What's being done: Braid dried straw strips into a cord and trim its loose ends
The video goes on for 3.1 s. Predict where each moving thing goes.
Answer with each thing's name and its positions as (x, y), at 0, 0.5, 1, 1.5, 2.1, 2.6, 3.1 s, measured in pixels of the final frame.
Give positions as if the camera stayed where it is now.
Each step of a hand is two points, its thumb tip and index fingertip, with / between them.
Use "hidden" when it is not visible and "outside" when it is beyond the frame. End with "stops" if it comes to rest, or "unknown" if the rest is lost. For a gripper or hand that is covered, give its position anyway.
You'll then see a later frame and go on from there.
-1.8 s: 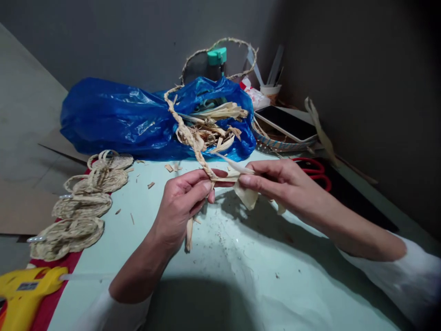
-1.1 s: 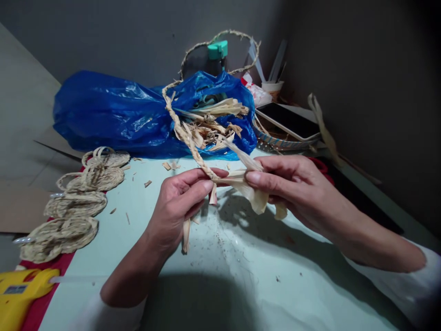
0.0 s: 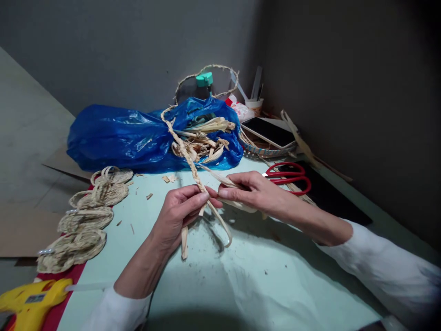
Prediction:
braided straw cord: (181, 146) (170, 146) (166, 145) (172, 145) (169, 151) (178, 150) (180, 142)
wide dried straw strip: (236, 190) (227, 201) (219, 212) (247, 249) (252, 245) (257, 242) (249, 236)
left hand: (211, 193)/(216, 193) (207, 187)/(211, 184) (208, 189)/(206, 183) (216, 197)/(215, 193) (209, 196)/(214, 193) (219, 203)/(217, 199) (206, 196)/(214, 186)
right hand: (217, 192)/(238, 199) (222, 198)/(241, 212) (221, 215)/(240, 226) (220, 196)/(224, 205) (217, 214)/(215, 214) (212, 197)/(210, 193) (198, 197)/(190, 181)

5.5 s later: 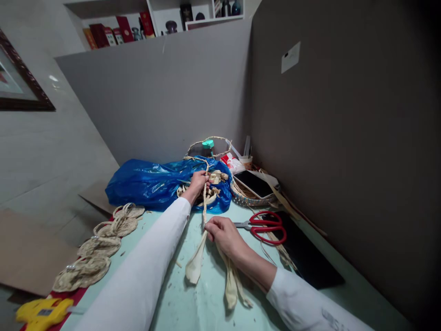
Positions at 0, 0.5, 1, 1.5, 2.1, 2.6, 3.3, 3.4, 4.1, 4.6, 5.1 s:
braided straw cord: (205, 186) (187, 191) (175, 197) (170, 199) (175, 200) (201, 200) (184, 196) (183, 196) (183, 196) (177, 199) (178, 199)
left hand: (212, 170)/(211, 169) (193, 225)/(191, 217) (187, 250)/(185, 260) (183, 250)/(179, 262) (187, 258)/(187, 264) (197, 245)/(193, 254) (183, 244)/(180, 232) (183, 244)/(181, 232) (194, 258)/(196, 265) (190, 244)/(189, 253) (188, 245)/(188, 258)
right hand: (206, 227)/(210, 238) (194, 231)/(198, 246) (186, 250)/(182, 246) (191, 258)/(191, 262) (178, 245)/(187, 252) (198, 219)/(201, 230) (179, 249)/(185, 260) (181, 247)/(188, 260) (187, 236)/(185, 239) (187, 246)/(185, 240) (197, 258)/(195, 257)

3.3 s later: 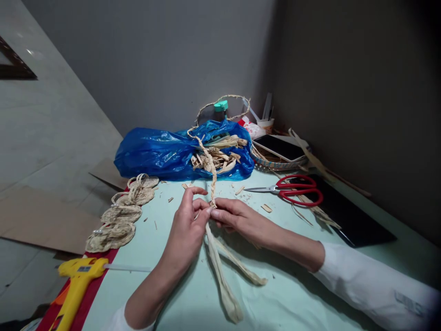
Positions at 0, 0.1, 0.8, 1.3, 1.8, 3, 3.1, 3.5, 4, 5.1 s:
braided straw cord: (209, 157) (208, 157) (207, 157) (199, 162) (199, 162) (240, 158) (239, 159) (228, 158) (222, 156) (210, 158)
left hand: (214, 207)/(208, 196) (213, 207)/(209, 196) (228, 220)/(229, 227) (220, 207)/(219, 216) (216, 209)/(217, 221) (233, 203)/(233, 207) (232, 201)/(231, 205) (225, 201)/(226, 202) (217, 202)/(219, 202) (225, 203)/(223, 212)
right hand: (211, 212)/(216, 222) (212, 210)/(221, 222) (217, 199)/(214, 203) (217, 210)/(213, 204) (227, 220)/(224, 220) (236, 170)/(238, 182) (237, 170)/(237, 181) (218, 203)/(223, 213) (219, 198)/(229, 213) (223, 205)/(220, 201)

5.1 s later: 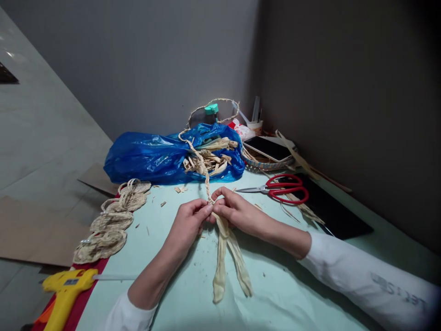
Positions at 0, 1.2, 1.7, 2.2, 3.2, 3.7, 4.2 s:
braided straw cord: (201, 161) (210, 161) (207, 143) (212, 154) (217, 157) (219, 153) (216, 153)
left hand: (216, 204)/(215, 214) (214, 211)/(219, 221) (204, 195)/(209, 199) (211, 202)/(215, 202) (217, 209)/(212, 203) (212, 209)/(215, 215) (211, 201)/(213, 205)
right hand: (214, 207)/(212, 203) (200, 154)/(205, 159) unknown

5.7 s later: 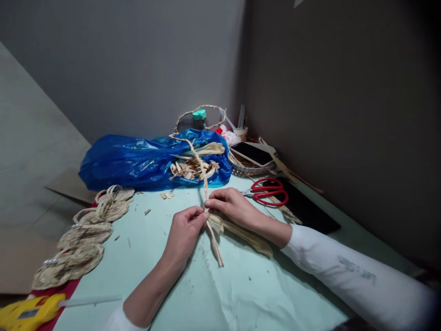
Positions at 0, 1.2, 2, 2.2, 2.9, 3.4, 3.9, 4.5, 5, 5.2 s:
braided straw cord: (202, 165) (197, 159) (198, 165) (198, 166) (192, 163) (192, 162) (191, 164) (191, 162) (193, 167) (195, 166)
long pale straw strip: (278, 161) (274, 141) (218, 204) (219, 207) (212, 212) (214, 210) (206, 209) (216, 198) (265, 143) (275, 153)
left hand: (212, 212)/(208, 221) (214, 212)/(210, 215) (206, 209)/(204, 201) (211, 212)/(213, 208) (212, 214)/(213, 217) (213, 213)/(217, 211) (208, 213)/(211, 216) (207, 211)/(209, 218) (211, 214)/(213, 218) (212, 215)/(218, 213)
right hand: (204, 203)/(211, 212) (278, 150)/(273, 152) (215, 197)/(211, 206) (212, 194)/(207, 200) (207, 200)/(204, 190) (206, 195)/(206, 187) (203, 209)/(203, 204) (210, 198)/(213, 200) (245, 157)/(243, 153) (205, 204)/(204, 209)

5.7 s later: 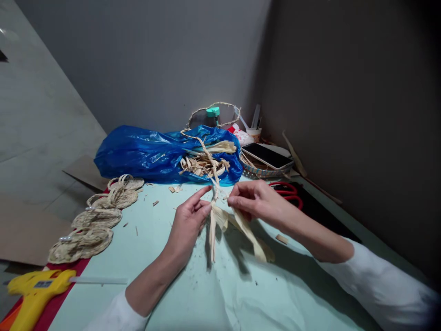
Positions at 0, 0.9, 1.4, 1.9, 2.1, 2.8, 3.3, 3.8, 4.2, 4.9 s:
left hand: (216, 203)/(213, 189) (220, 208)/(220, 200) (221, 212)/(218, 199) (218, 210)/(217, 203) (217, 212)/(217, 215) (221, 213)/(220, 216) (224, 219)/(219, 222) (228, 217)/(222, 219) (230, 215)/(226, 216) (215, 203)/(210, 195)
right hand: (229, 200)/(235, 208) (223, 243)/(233, 256) (222, 236)/(237, 249) (221, 213)/(229, 225) (224, 210)/(231, 221) (228, 213)/(239, 223) (225, 234)/(225, 238) (219, 245)/(229, 249) (220, 190)/(227, 203) (211, 206)/(223, 219)

